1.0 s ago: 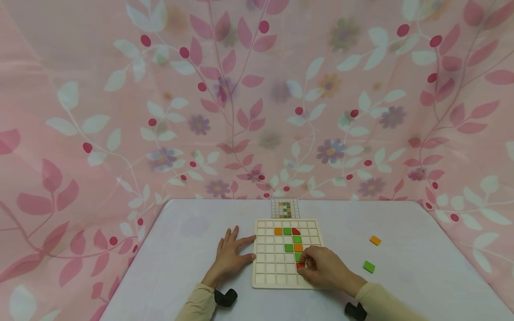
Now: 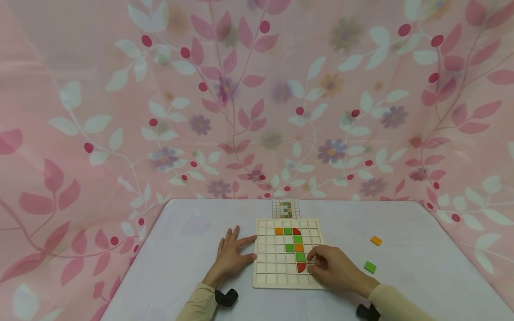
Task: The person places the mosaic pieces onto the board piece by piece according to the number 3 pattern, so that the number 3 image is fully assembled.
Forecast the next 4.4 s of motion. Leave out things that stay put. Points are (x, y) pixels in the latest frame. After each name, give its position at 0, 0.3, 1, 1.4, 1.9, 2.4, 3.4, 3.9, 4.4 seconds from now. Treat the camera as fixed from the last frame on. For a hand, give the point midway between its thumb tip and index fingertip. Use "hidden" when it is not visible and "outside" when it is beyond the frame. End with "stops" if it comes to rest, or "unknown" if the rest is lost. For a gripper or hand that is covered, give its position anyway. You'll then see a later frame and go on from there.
green square mosaic piece: (370, 267) (370, 267) (370, 267) (371, 264) (370, 263) (351, 259) (317, 259) (304, 261) (294, 265)
right hand: (307, 268) (327, 263) (363, 267) (370, 270) (371, 268) (353, 262) (317, 262) (304, 264) (294, 269)

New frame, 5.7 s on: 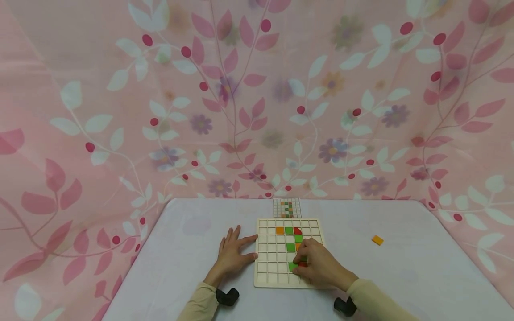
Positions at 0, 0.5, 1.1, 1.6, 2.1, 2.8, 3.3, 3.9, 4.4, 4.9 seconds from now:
orange square mosaic piece: (377, 240) (377, 240) (377, 240) (377, 240) (378, 240) (378, 240) (376, 241) (369, 241) (345, 243) (325, 247)
right hand: (292, 271) (291, 271) (289, 270) (310, 257) (356, 240) (381, 244) (378, 244) (371, 243) (347, 246) (326, 250)

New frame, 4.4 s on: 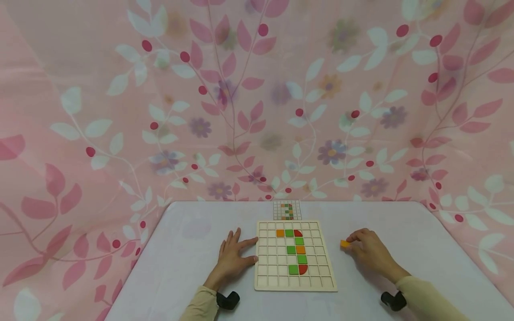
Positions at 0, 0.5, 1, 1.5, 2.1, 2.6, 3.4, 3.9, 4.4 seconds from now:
orange square mosaic piece: (345, 244) (325, 249) (314, 249) (300, 253) (286, 264) (284, 269) stops
right hand: (348, 248) (326, 252) (314, 252) (300, 256) (286, 268) (282, 273) stops

